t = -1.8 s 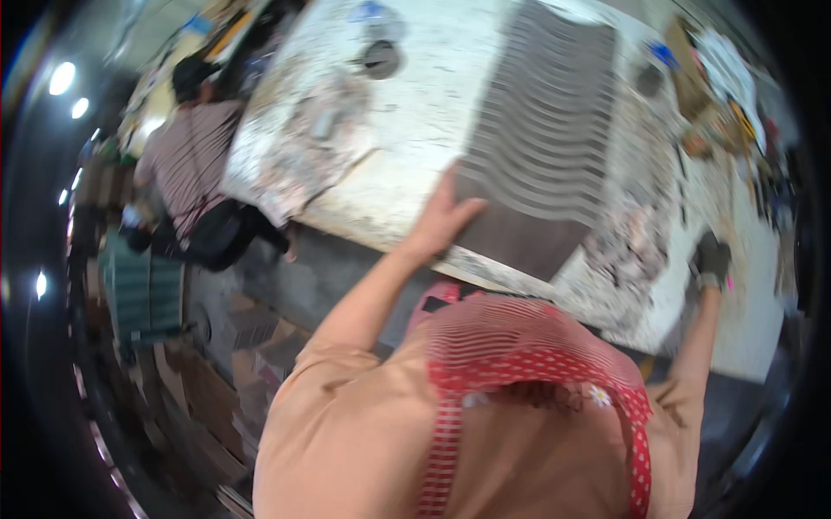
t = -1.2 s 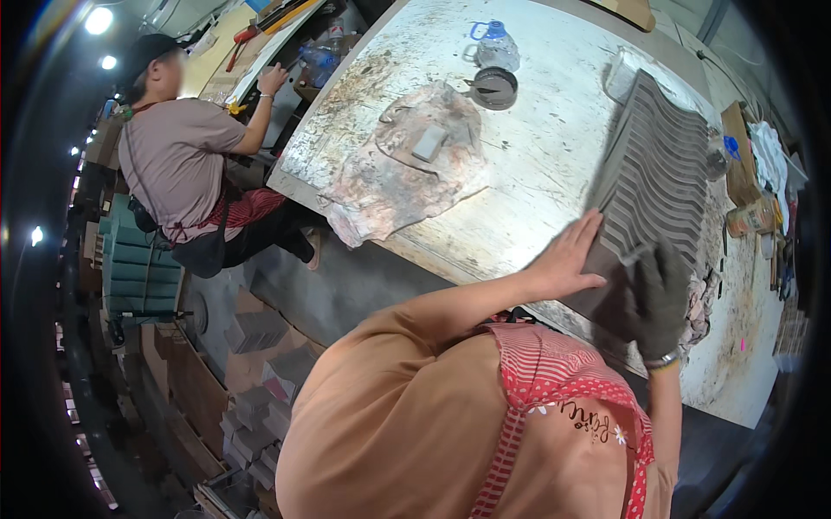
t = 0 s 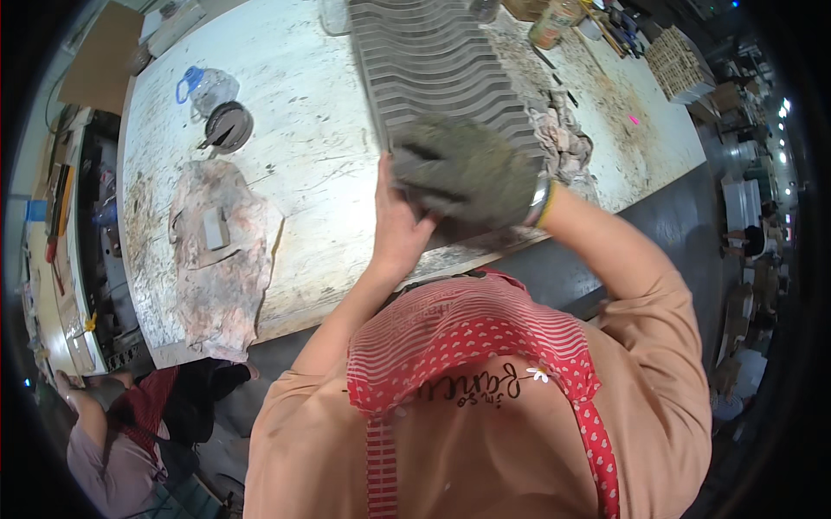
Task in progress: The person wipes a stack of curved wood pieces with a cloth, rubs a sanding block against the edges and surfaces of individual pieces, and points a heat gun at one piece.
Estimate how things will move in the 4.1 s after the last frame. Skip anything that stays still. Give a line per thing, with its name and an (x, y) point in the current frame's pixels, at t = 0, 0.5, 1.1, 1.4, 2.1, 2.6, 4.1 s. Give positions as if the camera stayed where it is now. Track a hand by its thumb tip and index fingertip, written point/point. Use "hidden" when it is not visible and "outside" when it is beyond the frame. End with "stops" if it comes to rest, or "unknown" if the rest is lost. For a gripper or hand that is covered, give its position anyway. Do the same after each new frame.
gray sanding block: (408, 145) (432, 131) (455, 119) (465, 114) (465, 88) (458, 95) (469, 67)
left hand: (440, 204)/(387, 152) (455, 195)/(401, 143) (446, 192)/(388, 141) (438, 196)/(380, 149) (445, 212)/(390, 155) (444, 209)/(387, 153) (438, 193)/(381, 144)
right hand: (444, 185)/(424, 157) (511, 156)/(481, 137) (477, 108)/(458, 71) (496, 134)/(462, 90) (483, 118)/(479, 71) (475, 122)/(469, 75) (479, 84)/(472, 52)

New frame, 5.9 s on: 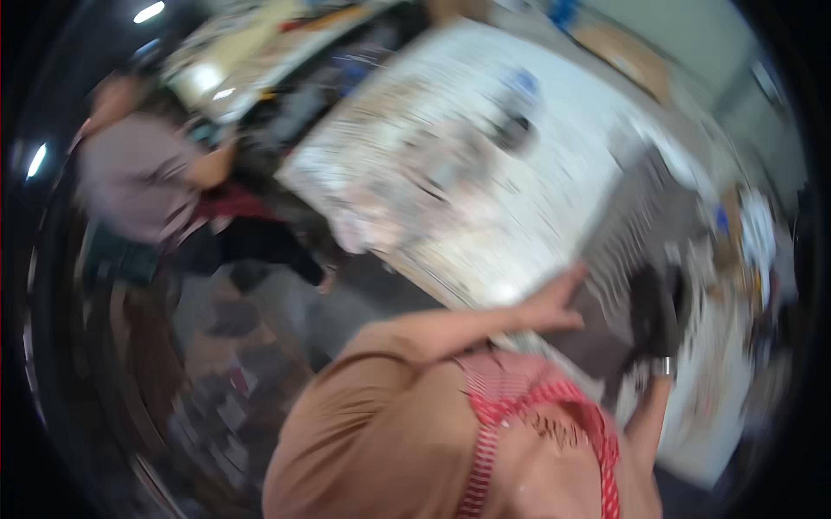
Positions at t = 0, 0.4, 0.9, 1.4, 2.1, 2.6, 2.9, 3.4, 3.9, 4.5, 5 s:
gray sanding block: (666, 279) (605, 264) (640, 283) (667, 312) (618, 256) (653, 253) (643, 278) (690, 299) (639, 265) (641, 284) (636, 274)
right hand: (667, 288)/(674, 268) (609, 300)/(621, 265) (630, 306)/(637, 279) (677, 335)/(665, 314) (617, 297)/(626, 258) (652, 288)/(655, 263) (638, 302)/(640, 270) (687, 317)/(677, 299) (627, 302)/(635, 273) (630, 311)/(634, 283) (632, 312)/(631, 281)

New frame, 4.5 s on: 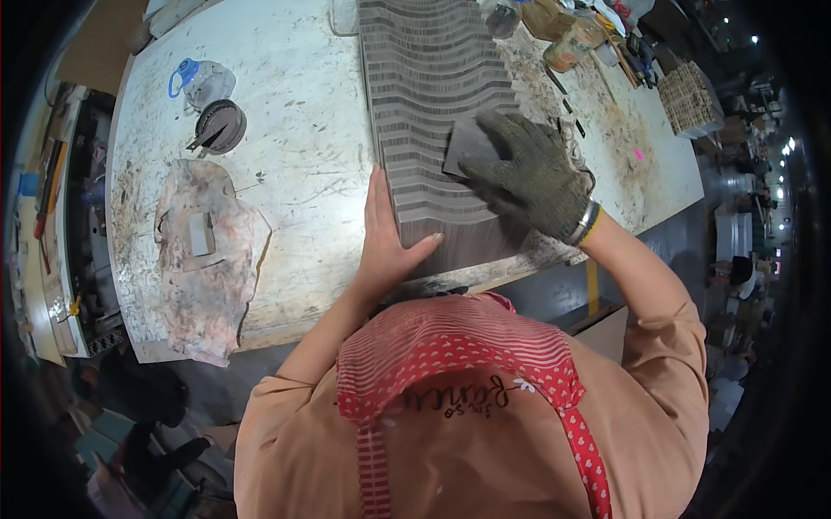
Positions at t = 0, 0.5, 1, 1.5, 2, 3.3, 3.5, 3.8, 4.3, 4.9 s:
gray sanding block: (470, 148) (455, 143) (499, 128) (447, 124) (553, 82) (411, 97) (495, 94) (445, 55) (430, 84) (455, 85)
left hand: (432, 235)/(380, 166) (434, 236)/(381, 166) (422, 220)/(362, 149) (429, 202)/(376, 145) (419, 196)/(403, 142) (418, 181)/(379, 128) (418, 178)/(377, 125) (411, 165)/(365, 117) (416, 153)/(373, 111) (415, 153)/(378, 108)
right hand: (482, 186)/(461, 157) (485, 183)/(455, 157) (523, 166)/(493, 132) (466, 164)/(437, 138) (559, 106)/(539, 81) (433, 136)/(413, 106) (524, 116)/(499, 99) (471, 97)/(451, 60) (457, 119)/(429, 89) (483, 103)/(458, 80)

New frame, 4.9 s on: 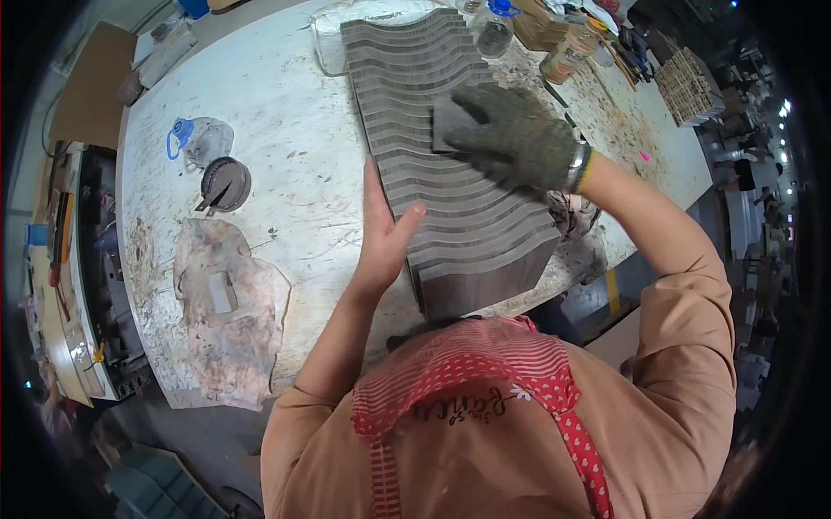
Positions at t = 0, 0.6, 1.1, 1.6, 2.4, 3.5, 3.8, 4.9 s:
gray sanding block: (453, 125) (440, 122) (379, 121) (509, 69) (477, 92) (518, 71) (489, 81) (472, 62)
left hand: (421, 202)/(378, 155) (419, 205)/(373, 161) (421, 203)/(370, 161) (405, 195)/(362, 155) (404, 153)/(370, 112) (398, 143)/(388, 104) (382, 139)/(348, 106) (390, 144)/(358, 102)
right hand: (483, 140)/(455, 119) (456, 154)/(431, 129) (419, 152)/(386, 130) (537, 90)/(510, 70) (497, 113)/(472, 94) (543, 92)/(522, 78) (518, 107)/(495, 91) (500, 83)/(473, 84)

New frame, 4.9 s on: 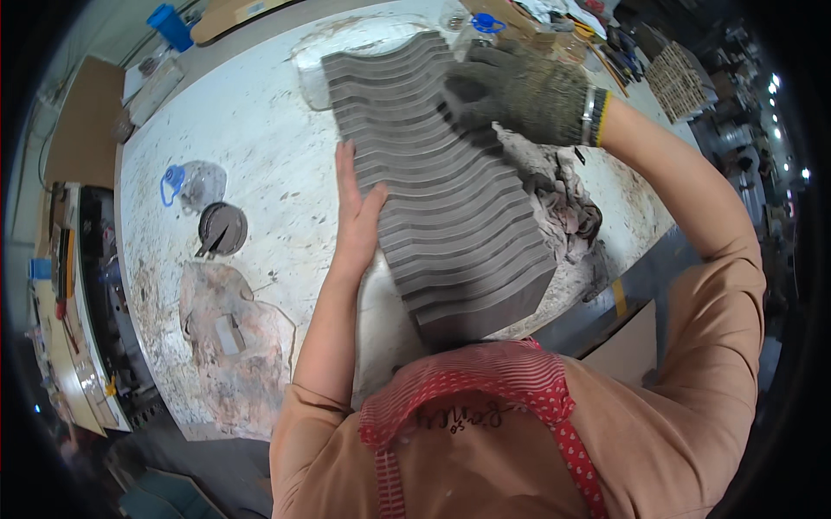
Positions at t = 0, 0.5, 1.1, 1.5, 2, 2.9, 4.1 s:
gray sanding block: (460, 93) (477, 111) (378, 115) (451, 96) (413, 101) (470, 91) (389, 100)
left hand: (382, 183)/(349, 141) (379, 184)/(353, 145) (379, 184)/(338, 151) (384, 183)/(350, 147) (385, 185)/(354, 147) (377, 187)/(350, 153) (382, 163)/(351, 133)
right hand: (489, 113)/(462, 117) (508, 119)/(486, 118) (423, 141)/(403, 112) (480, 107)/(452, 100) (436, 129)/(403, 108) (500, 103)/(476, 76) (428, 133)/(393, 108)

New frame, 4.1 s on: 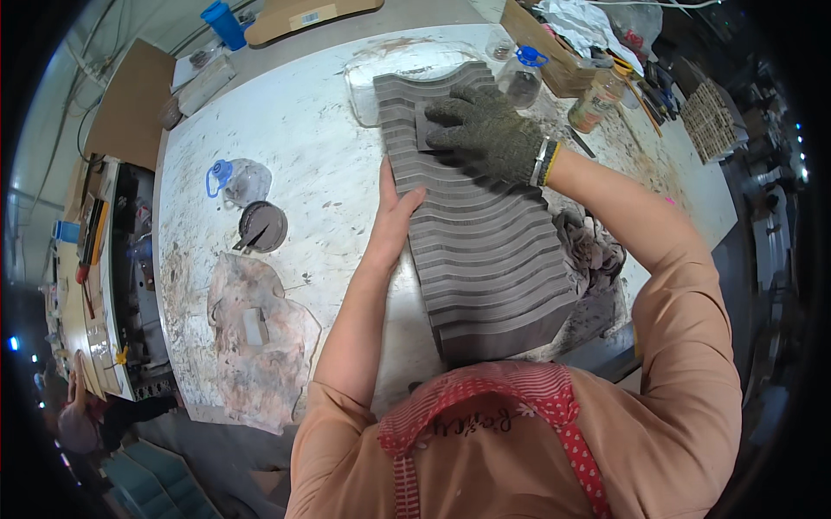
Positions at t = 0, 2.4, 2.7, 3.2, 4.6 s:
gray sanding block: (434, 126) (440, 90) (453, 109) (408, 98) (462, 77)
left hand: (423, 185)/(395, 153) (408, 166)/(388, 127) stops
right hand: (468, 160)/(437, 134) (461, 114)/(444, 83) (469, 128)/(452, 114) (435, 117)/(417, 100) (478, 89)/(462, 82)

